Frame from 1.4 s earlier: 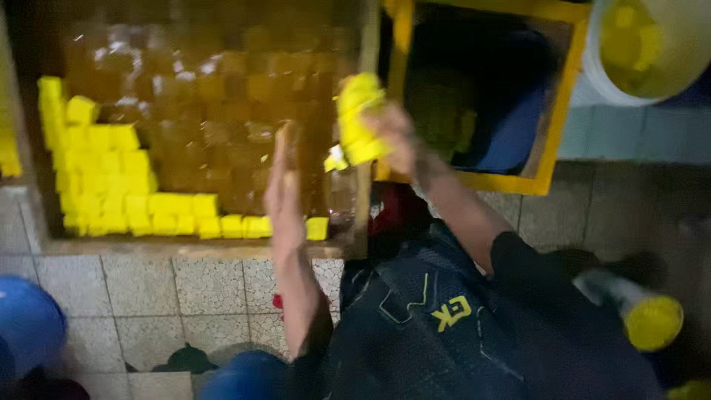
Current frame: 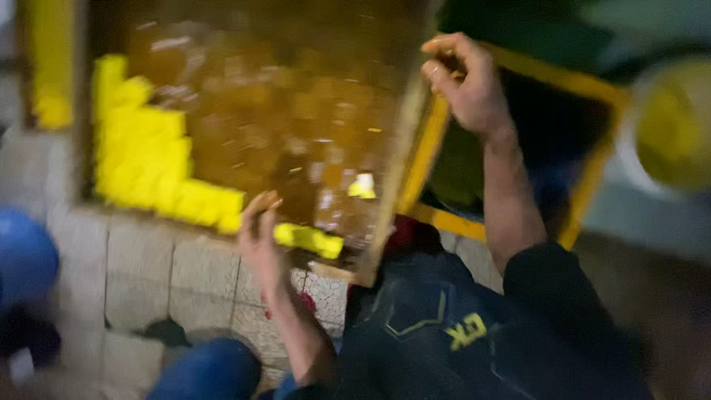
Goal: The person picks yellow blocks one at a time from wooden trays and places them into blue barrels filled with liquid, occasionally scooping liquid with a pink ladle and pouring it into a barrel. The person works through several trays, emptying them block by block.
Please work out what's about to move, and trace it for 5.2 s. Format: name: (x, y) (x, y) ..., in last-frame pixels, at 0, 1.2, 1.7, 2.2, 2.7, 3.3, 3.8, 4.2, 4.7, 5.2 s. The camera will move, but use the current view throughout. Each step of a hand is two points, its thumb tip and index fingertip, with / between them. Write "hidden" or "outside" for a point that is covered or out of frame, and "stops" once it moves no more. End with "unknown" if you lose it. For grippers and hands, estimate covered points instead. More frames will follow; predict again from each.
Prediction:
bunch of yellow blocks: hidden (99, 32) (172, 151) (176, 195) (167, 211) (193, 199) (184, 200) (188, 204) (193, 182) (320, 160)
left hand: (272, 210)/(265, 195) (175, 177)/(181, 168) (154, 165)/(156, 149) (156, 205)/(152, 183) (148, 223)/(146, 201) (176, 206)/(176, 189) (161, 206)/(170, 190) (167, 208)/(175, 189) (153, 196)/(173, 156) (279, 162)/(297, 110)
right hand: (418, 79)/(417, 61) (98, 34)/(90, 14) (170, 136)/(151, 109) (161, 69)/(162, 56) (185, 83)/(184, 66) (146, 83)/(149, 58) (114, 78)/(119, 43) (185, 88)/(171, 58) (191, 204)/(162, 170) (314, 170)/(330, 115)

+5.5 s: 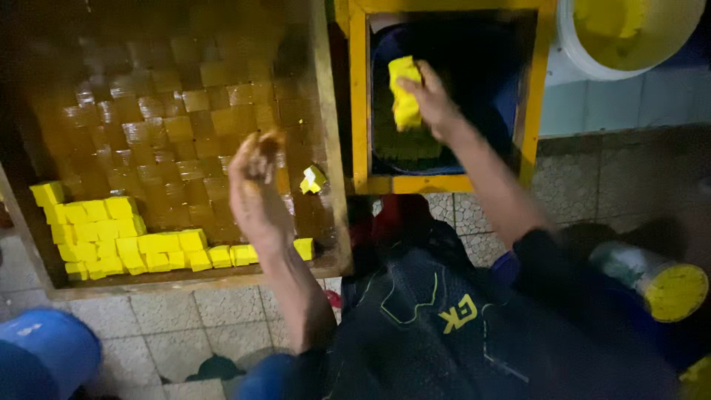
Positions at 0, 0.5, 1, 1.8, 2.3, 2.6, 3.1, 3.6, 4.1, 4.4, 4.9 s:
bunch of yellow blocks: hidden hidden hidden (14, 168) (14, 168) (15, 167) (15, 172) outside (65, 263) (130, 274) (123, 296)
left hand: (253, 180)/(253, 140) (235, 205)/(232, 195) (313, 169)/(293, 146) (181, 256)/(170, 250) (161, 251)/(153, 244) (165, 253)/(157, 246) (186, 262)/(178, 256) (187, 262)/(181, 253) (112, 259)/(113, 239) (135, 271)/(131, 248) (130, 292)/(124, 268)
right hand: (399, 83)/(402, 69) (376, 78)/(382, 68) (382, 33)/(378, 27) (60, 139)/(59, 123) (65, 151)/(59, 131) (47, 161)/(33, 141) (33, 158)/(12, 133) (17, 168)/(15, 145) (84, 247)/(44, 231) (111, 165)/(99, 147) (101, 176)/(92, 155)

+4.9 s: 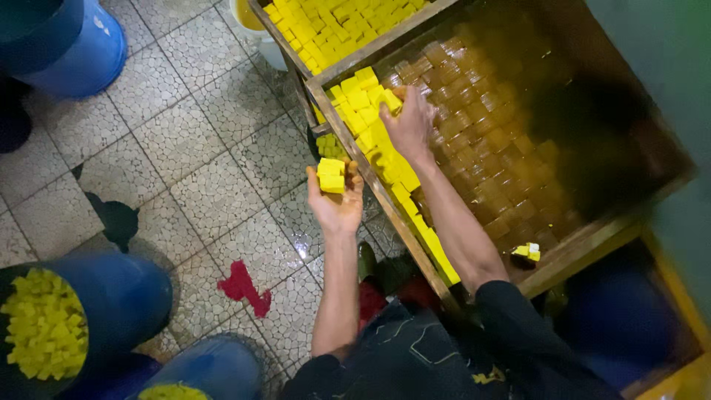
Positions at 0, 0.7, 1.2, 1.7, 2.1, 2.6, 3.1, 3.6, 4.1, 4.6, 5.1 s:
bunch of yellow blocks: (331, 176) (325, 173) (367, 180) (552, 295) (564, 310) hidden hidden hidden hidden hidden hidden
bunch of yellow blocks: hidden hidden hidden hidden hidden hidden hidden (379, 73) (336, 155) (338, 180) (408, 182)
left hand: (310, 168)/(333, 157) (307, 168)/(322, 157) (319, 165)/(363, 147) (498, 241)/(500, 213) (462, 236)/(464, 224) (437, 235)/(437, 227) (409, 216)/(414, 208) (359, 220)/(364, 213) (319, 149)/(325, 140) (316, 167)/(327, 161) (395, 172)/(407, 154)
right hand: (387, 108)/(402, 97) (356, 101)/(376, 80) (368, 213)/(379, 171) (524, 293)/(530, 271) (553, 297)/(553, 299) (571, 314)/(565, 315) (425, 145)/(439, 131) (379, 67)/(395, 58) (354, 108)/(353, 94) (355, 86)/(361, 73) (407, 201)/(420, 164)

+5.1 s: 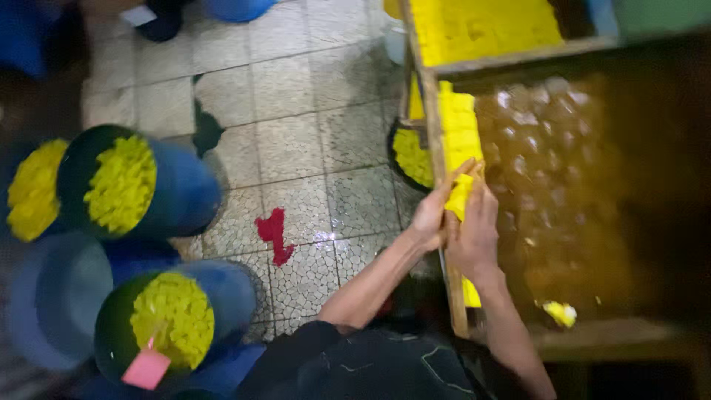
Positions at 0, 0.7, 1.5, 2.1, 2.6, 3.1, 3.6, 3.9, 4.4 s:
bunch of yellow blocks: hidden hidden hidden hidden hidden (454, 118) (454, 137) (463, 143) (412, 195)
left hand: (452, 180)/(472, 169) (475, 290)/(484, 285) (447, 278)/(455, 278) (441, 275)/(448, 274) (429, 258)/(438, 253) (420, 236)/(426, 227) (402, 217)/(411, 213) (425, 188)/(432, 187) (402, 180)/(419, 179)
right hand: (451, 211)/(480, 181) outside (526, 390)/(541, 394) outside (632, 383)/(636, 377) (452, 115)/(461, 98) (458, 142)/(459, 119) (468, 149)/(468, 131) (448, 107)/(457, 104)

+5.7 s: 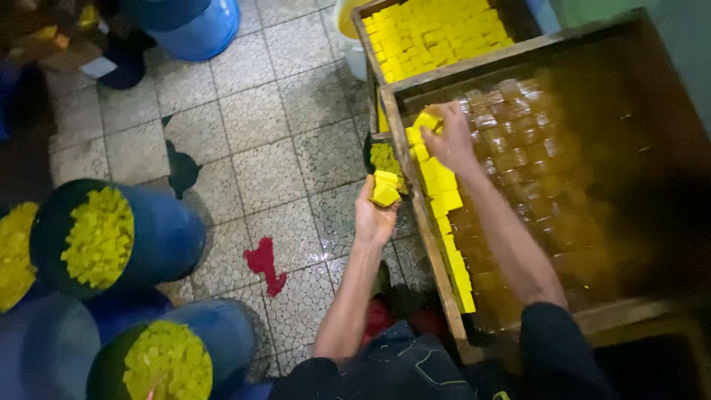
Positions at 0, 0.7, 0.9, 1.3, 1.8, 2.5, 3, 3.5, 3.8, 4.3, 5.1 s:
bunch of yellow blocks: (386, 188) (417, 188) (424, 191) (435, 207) (416, 191) (378, 178) (381, 169) (453, 195) (524, 243) (555, 391) hidden
left hand: (367, 175)/(384, 171) (387, 169)/(424, 167) (393, 170)/(432, 168) (396, 172)/(443, 179) (369, 181)/(416, 171) (357, 169)/(382, 156) (339, 162)/(385, 146) (422, 166)/(459, 162) (522, 212)/(533, 196) (495, 251)/(502, 243) (405, 174)/(396, 157)
right hand: (419, 130)/(425, 112) (470, 190)/(485, 180) (469, 206)/(477, 192) (438, 239)/(434, 221) (423, 219)/(425, 199) (425, 137)/(422, 127) (434, 168)/(440, 147) (455, 192)/(489, 157) (529, 240)/(540, 213) (568, 377)/(563, 375) (549, 342)/(548, 338)

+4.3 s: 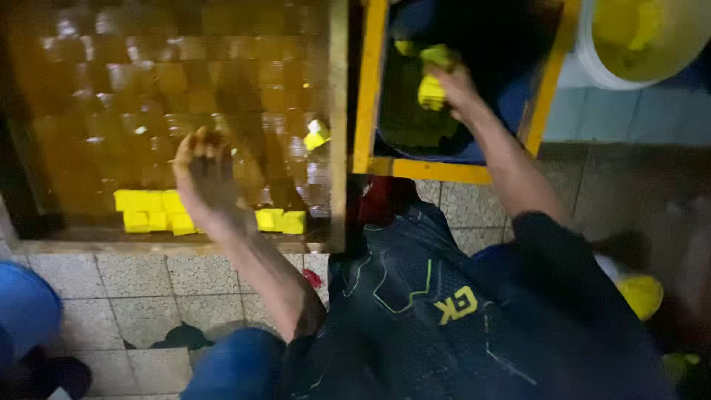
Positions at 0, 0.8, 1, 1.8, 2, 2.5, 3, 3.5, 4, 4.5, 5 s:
bunch of yellow blocks: (172, 201) (172, 201) (172, 201) (119, 165) (122, 139) (363, 13) (419, 57) hidden hidden hidden hidden
bunch of yellow blocks: hidden hidden hidden hidden hidden (174, 160) (162, 218) (166, 200) (159, 218) (208, 229) (176, 217)
left hand: (183, 163)/(194, 135) (125, 192)/(103, 194) (135, 162)/(106, 161) (118, 152)/(91, 158) (122, 156)/(90, 155) (181, 174)/(168, 170) (158, 219)/(144, 218) (169, 202)/(146, 191) (166, 217)/(147, 218) (193, 239)/(189, 228) (167, 238)/(157, 209)
right hand: (422, 60)/(422, 61) (398, 52)/(395, 49) (399, 5)/outside (150, 136)/(135, 121) (160, 121)/(136, 95) outside/(382, 7) (400, 53)/(404, 36) (386, 40)/(387, 35) (177, 178)/(149, 175) (194, 174)/(174, 174) (189, 223)/(156, 216)

